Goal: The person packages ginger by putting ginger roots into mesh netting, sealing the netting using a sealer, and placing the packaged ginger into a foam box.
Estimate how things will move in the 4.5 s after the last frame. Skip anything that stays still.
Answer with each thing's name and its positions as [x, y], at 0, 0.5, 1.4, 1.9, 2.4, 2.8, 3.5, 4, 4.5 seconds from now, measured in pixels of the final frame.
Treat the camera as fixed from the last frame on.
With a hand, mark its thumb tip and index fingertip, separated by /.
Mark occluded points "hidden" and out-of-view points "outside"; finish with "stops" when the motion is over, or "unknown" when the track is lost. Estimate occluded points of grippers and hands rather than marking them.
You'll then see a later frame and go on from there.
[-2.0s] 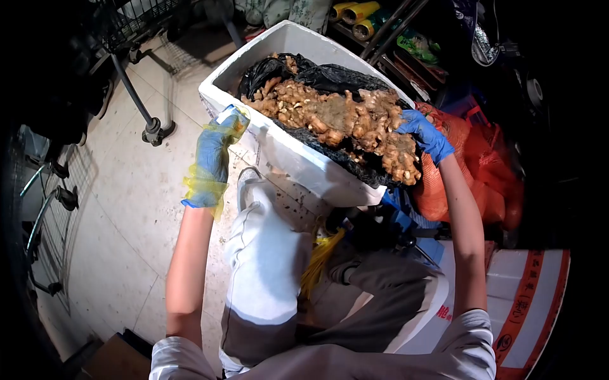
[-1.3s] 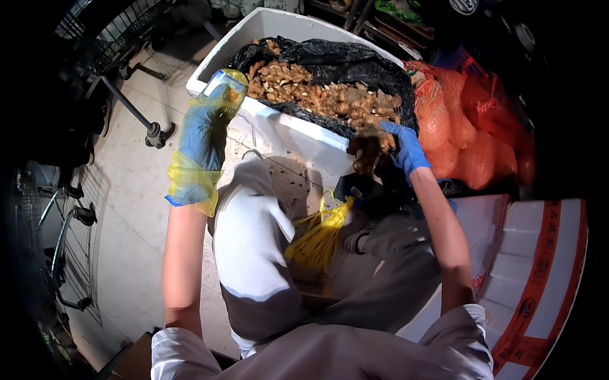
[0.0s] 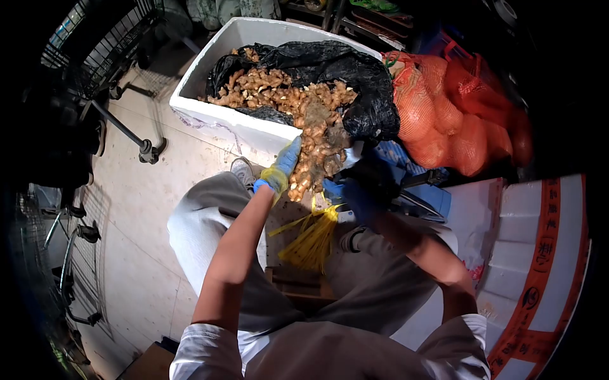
right hand: [331, 178]/[331, 182] [304, 118]/[311, 96] [304, 123]/[309, 108] [316, 106]/[317, 103] [334, 91]/[331, 85] [351, 49]/[350, 57] [352, 122]/[348, 124] [349, 162]/[343, 154] [335, 155]/[329, 148]

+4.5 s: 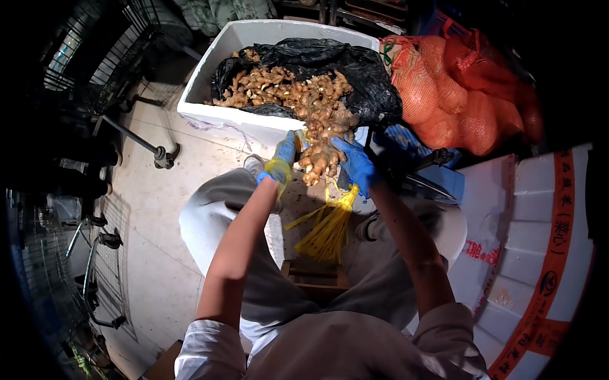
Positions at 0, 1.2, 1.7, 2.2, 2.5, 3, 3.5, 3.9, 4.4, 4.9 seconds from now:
large ginger root cluster: [324, 141] [301, 117] [296, 133] [293, 140] [315, 135] [338, 134] [344, 134] [343, 137] [348, 141] [346, 143]
yellow mesh bag: [280, 166] [268, 171] [262, 168] [248, 172] [238, 173] [268, 169] [275, 176] [273, 171] [271, 173] [277, 169]
left hand: [292, 129]/[303, 138] [283, 120]/[302, 121] [272, 123]/[279, 121] [269, 132]/[282, 129] [272, 126]/[282, 126] [319, 139]/[318, 139] [322, 135]/[321, 133] [325, 135]/[326, 129] [323, 139]/[325, 136] [323, 137]/[322, 140]
right hand: [337, 143]/[332, 136] [288, 158]/[308, 132] [305, 152]/[305, 143] [311, 125]/[305, 125] [331, 130]/[328, 122] [346, 147]/[342, 133] [346, 156]/[333, 143] [353, 150]/[339, 140] [347, 162]/[330, 152] [343, 159]/[332, 147]

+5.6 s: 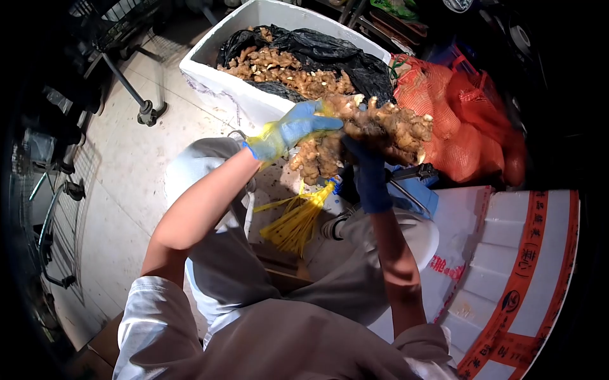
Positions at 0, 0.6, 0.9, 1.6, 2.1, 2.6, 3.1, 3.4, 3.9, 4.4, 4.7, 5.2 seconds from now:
large ginger root cluster: [357, 128] [365, 126] [362, 120] [360, 156] [355, 162] [355, 154] [361, 166] [358, 171] [353, 164] [322, 65] [343, 89] [336, 134]
yellow mesh bag: [274, 140] [269, 139] [262, 128] [284, 135] [276, 149] [265, 154] [279, 151] [280, 157] [268, 148] [267, 135] [273, 145] [270, 156]
left hand: [341, 123]/[339, 123] [343, 120]/[344, 122] [314, 88]/[321, 87] [334, 145]/[358, 129] [334, 158]/[353, 146] [324, 145]/[332, 116] [339, 158]/[359, 144] [326, 168]/[353, 158] [329, 162]/[338, 134] [315, 77]/[319, 73] [332, 104]/[340, 105] [334, 137]/[337, 137]
right hand: [351, 147]/[345, 135] [352, 146]/[346, 136] [372, 132]/[364, 125] [367, 157]/[358, 135] [360, 161]/[353, 143] [367, 165]/[352, 146] [375, 161]/[367, 148] [356, 177]/[356, 158] [366, 149]/[349, 142] [380, 131]/[389, 124] [360, 143]/[391, 109] [336, 166]/[360, 142]

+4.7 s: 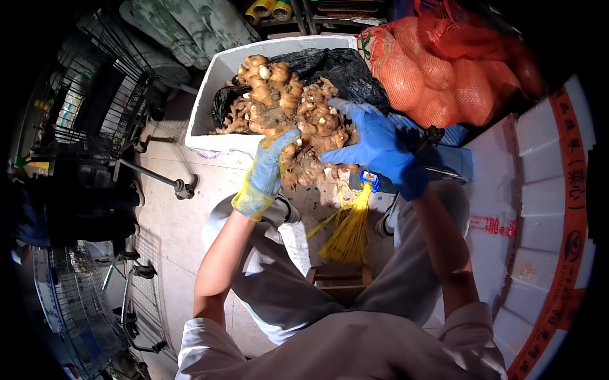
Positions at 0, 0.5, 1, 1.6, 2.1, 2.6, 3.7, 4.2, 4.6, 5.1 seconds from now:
large ginger root cluster: [290, 114] [317, 150] [271, 105] [268, 92] [273, 94] [281, 87] [236, 76] [225, 81] [273, 101] [379, 214]
yellow mesh bag: [256, 192] [268, 197] [269, 186] [268, 181] [268, 180] [274, 161] [240, 126] [228, 146] [239, 177] [295, 212]
smaller ginger root piece: hidden hidden hidden hidden hidden hidden [315, 94] [302, 97] [297, 99] [286, 105]
left hand: [285, 134]/[298, 127] [313, 155]/[321, 152] [286, 125]/[288, 113] [292, 120]/[291, 104] [291, 125]/[290, 108] [287, 104]/[284, 97] [244, 77]/[250, 73] [229, 90]/[241, 79] [269, 131]/[281, 114] [336, 229]/[347, 229]
right hand: [328, 154]/[345, 102] [329, 179]/[349, 143] [326, 139]/[315, 133] [319, 118]/[314, 116] [323, 131]/[327, 130] [314, 113]/[319, 117] [302, 107]/[307, 106] [300, 102]/[315, 100] [329, 64]/[314, 86] [350, 147]/[336, 154]

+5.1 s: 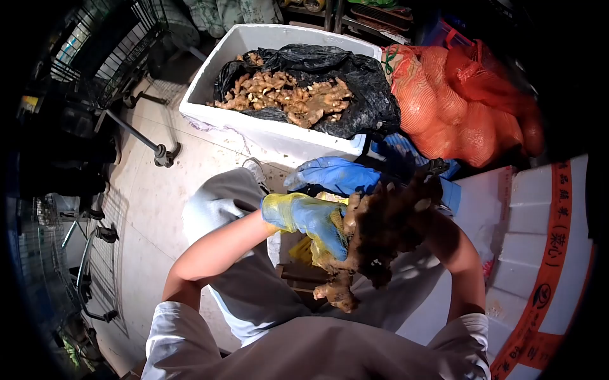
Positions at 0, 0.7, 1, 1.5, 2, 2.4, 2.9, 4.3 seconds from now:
large ginger root cluster: [381, 233] [372, 221] [334, 134] [298, 111] [306, 130] [358, 191] [371, 211] [386, 167]
yellow mesh bag: [295, 213] [314, 193] [301, 197] [306, 192] [340, 186] [376, 192] [350, 209] [371, 176]
left hand: [335, 238]/[346, 241] [337, 237]/[348, 224] [326, 208]/[337, 186] [313, 151]/[310, 125] [299, 178]/[306, 165] [340, 226]/[347, 183] [341, 249]/[364, 215] [341, 180]/[350, 164]
right hand: [368, 160]/[348, 162] [359, 172]/[345, 174] [368, 194]/[355, 200] [370, 194]/[350, 189] [431, 174]/[423, 167] [408, 152]/[407, 148] [356, 160]/[355, 159] [435, 121]/[417, 110]

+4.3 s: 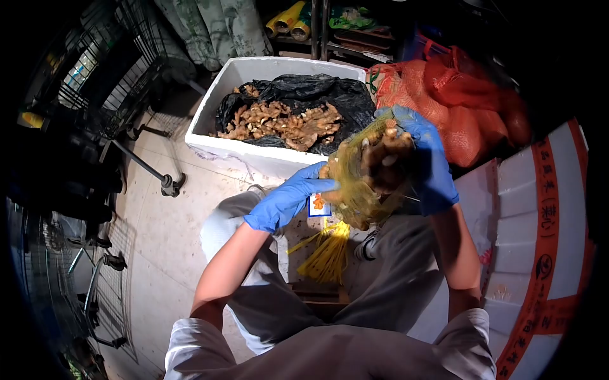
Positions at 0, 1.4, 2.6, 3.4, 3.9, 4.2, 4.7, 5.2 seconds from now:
large ginger root cluster: [371, 171] [337, 200] [381, 207] [388, 243] [414, 231] [378, 242] [388, 243] [364, 269]
yellow mesh bag: [360, 180] [338, 193] [383, 202] [389, 235] [414, 229] [381, 229] [381, 236] [366, 255]
left hand: [336, 188]/[343, 175] [303, 176]/[295, 180] [404, 245]/[384, 222] [296, 180]/[298, 168] [405, 254]/[390, 217] [361, 217]/[360, 206] [380, 237]/[381, 219] [381, 204]/[381, 196]
right hand: [403, 126]/[389, 121] [374, 177]/[377, 170] [414, 185]/[408, 191] [428, 206]/[419, 211] [443, 198]/[430, 214] [418, 209]/[418, 203] [390, 220]/[389, 208] [364, 246]/[353, 223]

